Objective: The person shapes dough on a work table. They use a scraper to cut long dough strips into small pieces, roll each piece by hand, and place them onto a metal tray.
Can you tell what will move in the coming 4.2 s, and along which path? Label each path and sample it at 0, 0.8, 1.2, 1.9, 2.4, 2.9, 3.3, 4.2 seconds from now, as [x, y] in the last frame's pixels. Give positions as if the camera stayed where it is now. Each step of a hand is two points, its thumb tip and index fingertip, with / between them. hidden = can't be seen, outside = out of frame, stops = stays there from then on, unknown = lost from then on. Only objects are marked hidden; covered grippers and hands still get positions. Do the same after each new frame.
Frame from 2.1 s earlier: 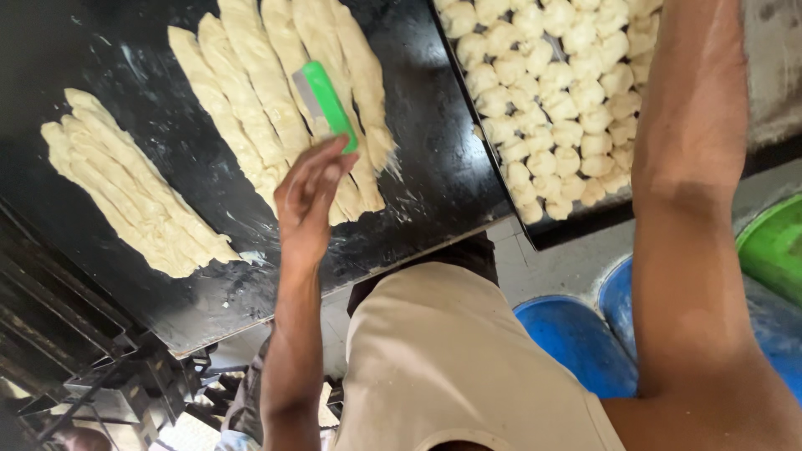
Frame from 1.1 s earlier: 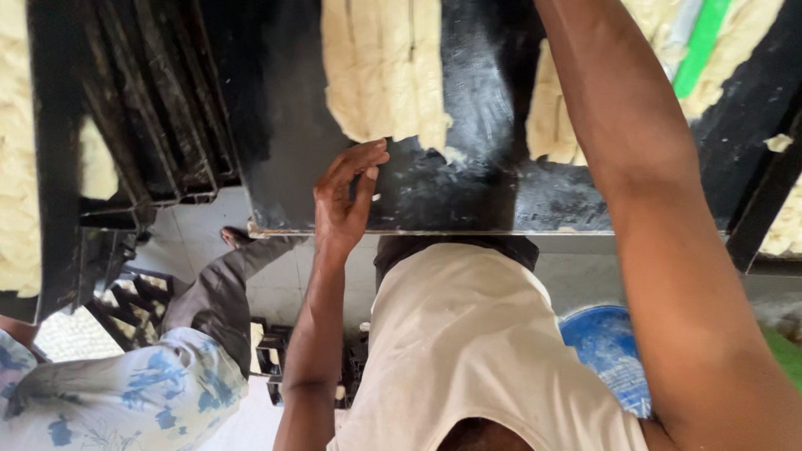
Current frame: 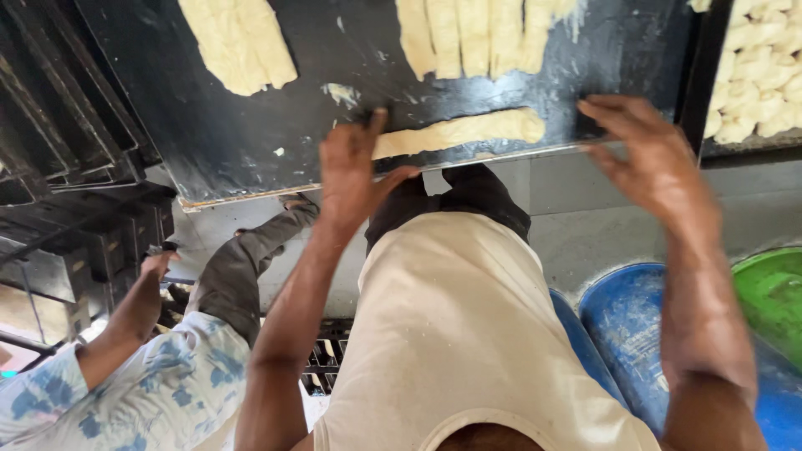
green-handled dough scraper: hidden hidden hidden hidden [385, 55] [391, 63] [464, 61] [679, 1]
long dough strip: [459, 132] [546, 128] [634, 99] [537, 112] [496, 112] [480, 130] [503, 128] hidden
small dough piece: hidden hidden hidden hidden hidden hidden [297, 134] [427, 99]
left hand: [419, 179]/[387, 112] [484, 151]/[479, 115] [483, 131]/[491, 104] [400, 156]/[401, 119] [399, 176]/[360, 120] [355, 150]/[346, 118] [302, 151]/[294, 119] [434, 108]/[433, 76]
right hand: [574, 151]/[568, 112] [540, 193]/[584, 100] [506, 186]/[541, 97] unknown

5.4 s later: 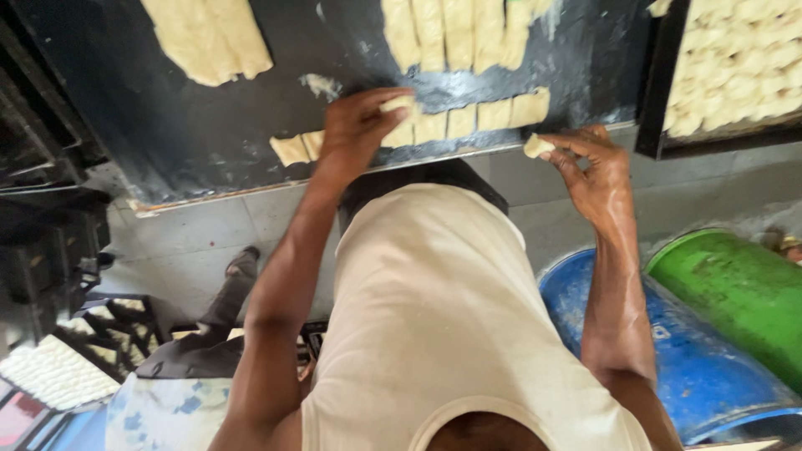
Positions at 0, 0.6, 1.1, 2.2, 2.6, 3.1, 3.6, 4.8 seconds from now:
small dough piece: [399, 105] [379, 125] [362, 121] hidden hidden hidden hidden hidden
small dough lump: [539, 147] [412, 149] [400, 136] hidden hidden hidden hidden hidden
small dough piece: [531, 106] [531, 106] [531, 106] [531, 106] [531, 106] [472, 100] [238, 21] [238, 21]
small dough piece: hidden hidden hidden hidden hidden [379, 65] [245, 79] [342, 124]
left hand: [410, 115]/[412, 92] [379, 127]/[397, 101] [353, 132]/[357, 104] outside [455, 90]/[451, 76] [373, 82]/[373, 52] [248, 91]/[236, 58] [345, 143]/[337, 104]
right hand: [533, 156]/[530, 137] [396, 155]/[380, 136] [379, 146]/[367, 135] unknown

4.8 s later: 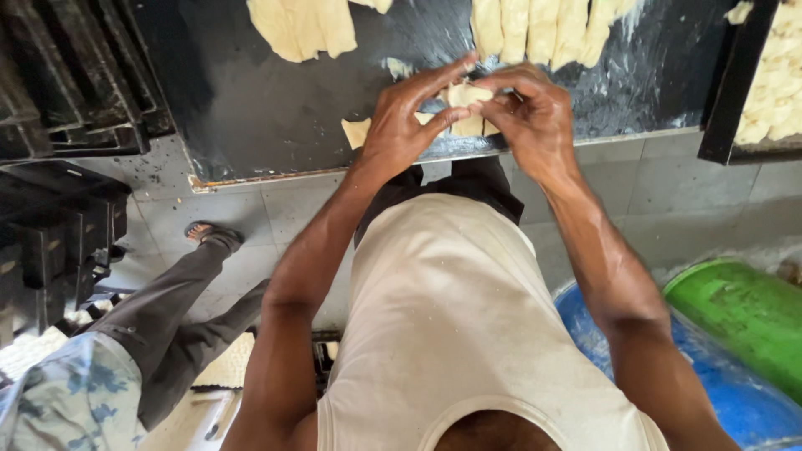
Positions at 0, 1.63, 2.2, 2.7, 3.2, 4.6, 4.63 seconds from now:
small dough piece: hidden [543, 88] [521, 111] [522, 124] [563, 126] hidden hidden
small dough piece: hidden hidden [489, 91] hidden hidden [496, 112] [497, 101]
left hand: [468, 115]/[470, 73] [518, 114]/[538, 98] [506, 130]/[508, 99] [504, 143]/[518, 112] [534, 140]/[552, 123] [483, 121]/[496, 107] [480, 114]/[490, 99]

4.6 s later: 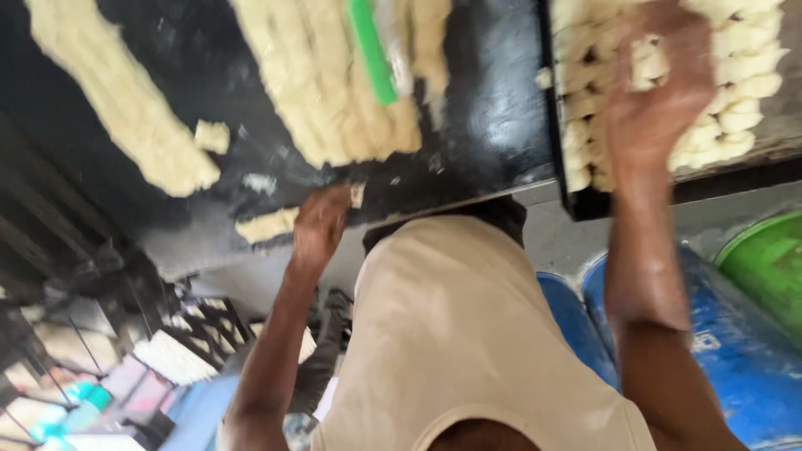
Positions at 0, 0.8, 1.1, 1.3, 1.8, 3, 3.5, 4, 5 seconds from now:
small dough piece: [356, 195] [347, 221] [341, 255] [340, 259] [378, 193] hidden hidden hidden hidden
small dough piece: [309, 215] [309, 215] [309, 215] [309, 215] [309, 215] [309, 215] [306, 194] [345, 228] [391, 185]
left hand: [344, 210]/[347, 197] [345, 223]/[349, 202] [349, 260]/[356, 224] [343, 250]/[358, 231] [382, 206]/[380, 185] [334, 215]/[326, 205] [299, 212]/[290, 188] [338, 239]/[341, 214] [385, 204]/[386, 185]

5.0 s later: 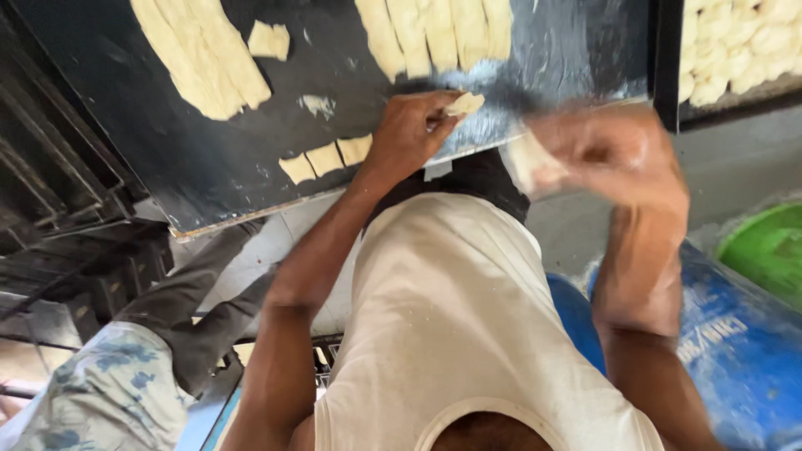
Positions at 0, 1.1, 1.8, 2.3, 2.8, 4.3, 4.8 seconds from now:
small dough piece: [355, 149] hidden [391, 120] [433, 141] [427, 150] hidden hidden
small dough piece: [325, 158] [325, 158] [325, 158] [325, 158] [325, 158] hidden [261, 135]
left hand: [461, 118]/[467, 94] [366, 100]/[362, 74] [378, 128]/[384, 102] [391, 159]/[402, 132] [383, 177]/[401, 162] [330, 104]/[321, 84] [255, 140]/[236, 121]

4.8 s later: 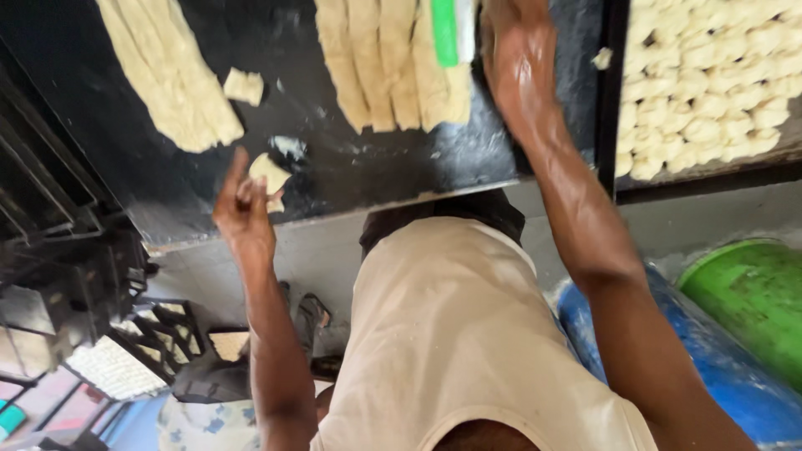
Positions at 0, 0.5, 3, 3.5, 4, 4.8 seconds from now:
small dough piece: [268, 173] [371, 198] hidden hidden hidden hidden
small dough piece: [274, 203] [274, 203] [264, 189] [177, 191] [251, 203] [387, 225]
left hand: [262, 181]/[244, 161] [379, 194]/[384, 177] [275, 199]/[256, 173] [174, 209]/[151, 179] [286, 151]/[280, 134] [376, 242]/[388, 225]
right hand: [489, 32]/[484, 11] [427, 215]/[418, 202] unknown

